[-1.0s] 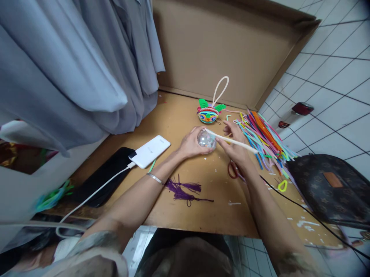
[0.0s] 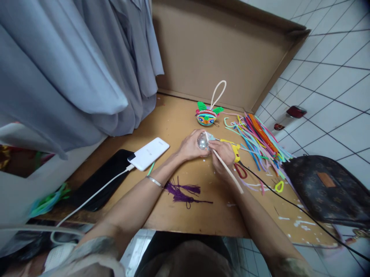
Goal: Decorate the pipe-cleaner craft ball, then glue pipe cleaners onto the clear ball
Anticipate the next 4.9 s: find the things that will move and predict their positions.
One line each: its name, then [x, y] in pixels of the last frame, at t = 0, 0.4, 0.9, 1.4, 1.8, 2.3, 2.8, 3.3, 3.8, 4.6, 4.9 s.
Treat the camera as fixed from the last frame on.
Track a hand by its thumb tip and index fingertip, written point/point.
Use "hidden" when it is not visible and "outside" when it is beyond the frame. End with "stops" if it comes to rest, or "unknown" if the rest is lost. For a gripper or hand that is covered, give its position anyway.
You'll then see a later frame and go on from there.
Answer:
cream pipe cleaner: [225, 165] [227, 165] [226, 166] [224, 166] [222, 166] [224, 163] [223, 162] [221, 165] [220, 166] [218, 164] [216, 169]
right hand: [213, 149]/[206, 147] [213, 149]/[206, 148] [212, 149]/[206, 148] [210, 149]/[204, 149] [209, 150]/[203, 149] [210, 150]/[204, 148] [210, 150]/[203, 150] [209, 150]/[203, 150] [208, 150]/[203, 150] [206, 151]/[202, 150] [206, 153]/[202, 151]

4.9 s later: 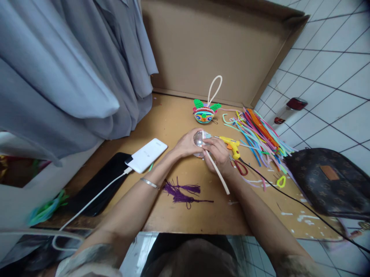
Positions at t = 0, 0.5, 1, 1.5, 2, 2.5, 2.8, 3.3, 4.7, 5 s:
cream pipe cleaner: [215, 167] [212, 168] [210, 172] stops
right hand: [205, 152]/[200, 150] [209, 149]/[200, 146] [206, 146]/[201, 144] [205, 145]/[209, 130] [204, 146]/[209, 126] [204, 146]/[206, 126] [204, 146]/[205, 127] [205, 144]/[209, 125] [205, 144]/[204, 134] [205, 144]/[205, 138]

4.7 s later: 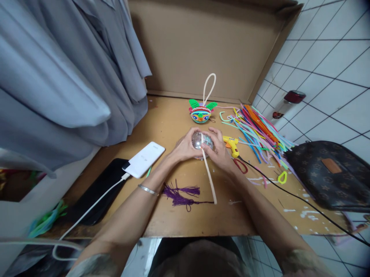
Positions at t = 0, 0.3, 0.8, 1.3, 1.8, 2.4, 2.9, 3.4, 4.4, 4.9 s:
cream pipe cleaner: [209, 172] [208, 172] [209, 173] [207, 173] [207, 173] [207, 173] [206, 173] [209, 172] [204, 153] [203, 158]
left hand: [205, 154]/[201, 133] [205, 154]/[201, 133] [206, 155]/[201, 131] [206, 155]/[201, 131] [207, 155]/[201, 131] [207, 154]/[202, 132] [207, 154]/[203, 134] [208, 152]/[203, 133] [207, 147]/[200, 134] [208, 148]/[200, 135]
right hand: [202, 145]/[201, 134] [202, 145]/[202, 138] [201, 144]/[201, 131] [200, 145]/[200, 132] [200, 146]/[200, 134] [201, 145]/[206, 134] [201, 145]/[207, 134] [201, 142]/[199, 134] [194, 164]/[193, 134] [197, 160]/[194, 136]

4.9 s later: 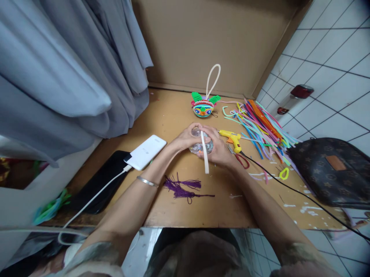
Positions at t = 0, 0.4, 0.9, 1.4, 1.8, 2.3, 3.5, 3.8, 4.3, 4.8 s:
clear plastic ball: [201, 142] [202, 141] [203, 141] [203, 141] [204, 142] [204, 143] [200, 138] [202, 140] [204, 134] [204, 134]
cream pipe cleaner: [205, 152] [210, 149] [209, 147] [209, 139] [212, 134] [213, 119] [196, 124] [205, 139] [206, 162] [206, 162]
left hand: [210, 142]/[202, 129] [206, 144]/[201, 129] [207, 147]/[202, 129] [207, 146]/[203, 131] [210, 144]/[205, 132] [209, 138]/[206, 132] [206, 136]/[201, 130] [207, 147]/[202, 130] [211, 146]/[203, 123] [211, 146]/[203, 122]

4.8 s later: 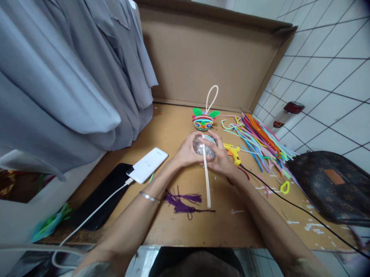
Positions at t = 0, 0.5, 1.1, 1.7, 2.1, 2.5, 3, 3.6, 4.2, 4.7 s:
clear plastic ball: [204, 148] [204, 150] [205, 150] [205, 150] [198, 145] [195, 142] [199, 146] [204, 150] [206, 152] [206, 152]
yellow hot glue gun: [233, 151] [233, 151] [233, 151] [233, 151] [233, 151] [231, 151] [229, 149] [231, 141] stops
cream pipe cleaner: [206, 175] [209, 173] [211, 161] [215, 142] [203, 116] [189, 124] [210, 136] [216, 134] [219, 135] [220, 136]
left hand: [210, 159]/[203, 136] [210, 159]/[206, 137] [209, 162]/[206, 138] [209, 159]/[205, 139] [204, 149]/[194, 133] [202, 146]/[189, 131] [205, 152]/[195, 135] [210, 157]/[202, 138] stops
right hand: [198, 162]/[199, 140] [198, 164]/[199, 140] [198, 167]/[199, 139] [199, 165]/[200, 138] [227, 136]/[227, 132] [239, 144]/[238, 148] [228, 152]/[235, 154] [228, 146]/[234, 148] stops

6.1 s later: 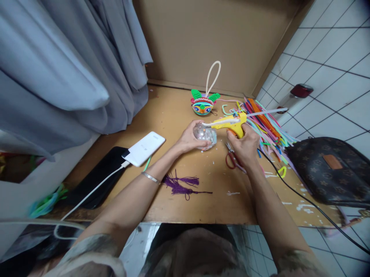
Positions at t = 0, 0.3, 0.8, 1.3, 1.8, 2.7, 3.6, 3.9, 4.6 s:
yellow hot glue gun: [233, 122] [233, 122] [233, 122] [232, 122] [233, 122] [233, 122] [233, 133] [228, 134] [239, 137]
cream pipe cleaner: [221, 122] [221, 123] [222, 123] [222, 122] [222, 123] [223, 122] [221, 122] [222, 122] [225, 138]
right hand: [229, 131]/[236, 135] [229, 131]/[236, 135] [230, 131]/[236, 134] [230, 131]/[236, 134] [230, 131]/[237, 134] [230, 131]/[235, 134] [230, 137]/[237, 138] [233, 133]/[238, 134] [218, 137]/[210, 136]

